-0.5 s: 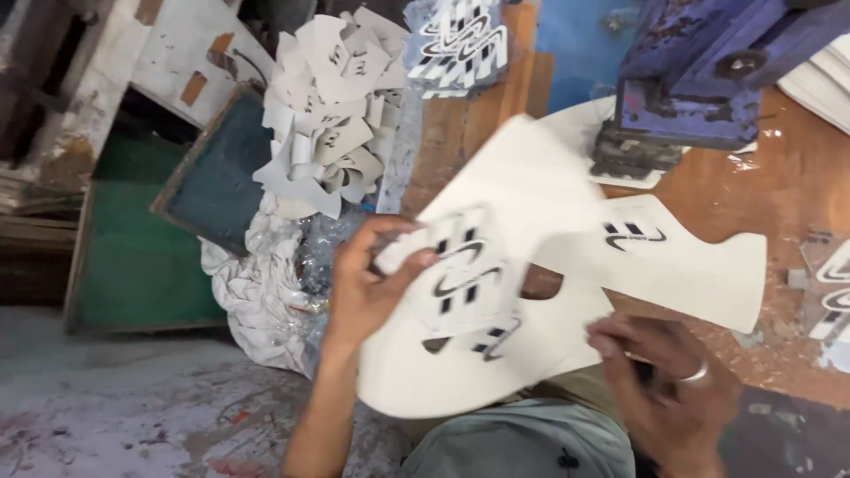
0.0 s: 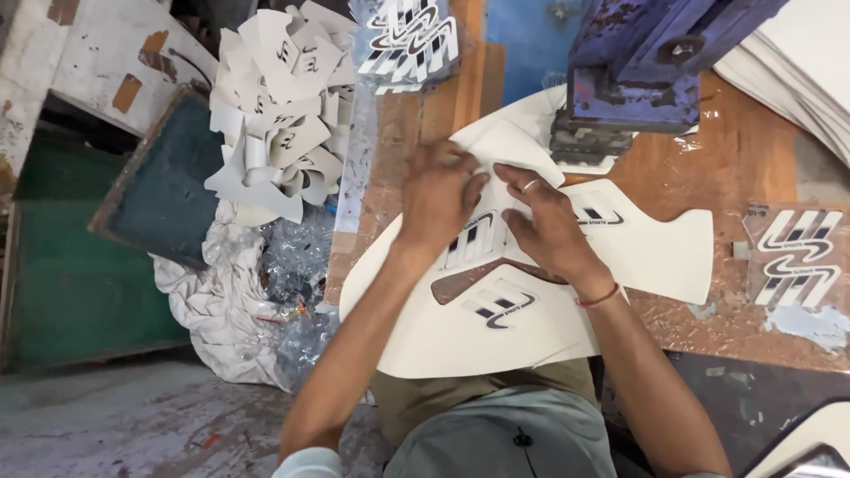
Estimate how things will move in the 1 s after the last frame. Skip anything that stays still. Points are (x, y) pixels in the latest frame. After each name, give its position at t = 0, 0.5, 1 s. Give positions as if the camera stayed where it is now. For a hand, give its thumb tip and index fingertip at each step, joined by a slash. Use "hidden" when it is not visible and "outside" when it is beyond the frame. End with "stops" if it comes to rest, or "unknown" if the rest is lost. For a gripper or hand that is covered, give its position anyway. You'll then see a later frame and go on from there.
cream U-shaped shoe upper with black logos: (432, 272) (432, 260) (385, 269)
clear transfer sheet with black and white logos: (797, 258) (797, 258) (813, 266)
left hand: (478, 194)/(465, 185) (466, 352)/(453, 347) (337, 281)/(301, 227)
right hand: (510, 213)/(498, 170) (497, 243)/(489, 197) (822, 297)/(830, 278)

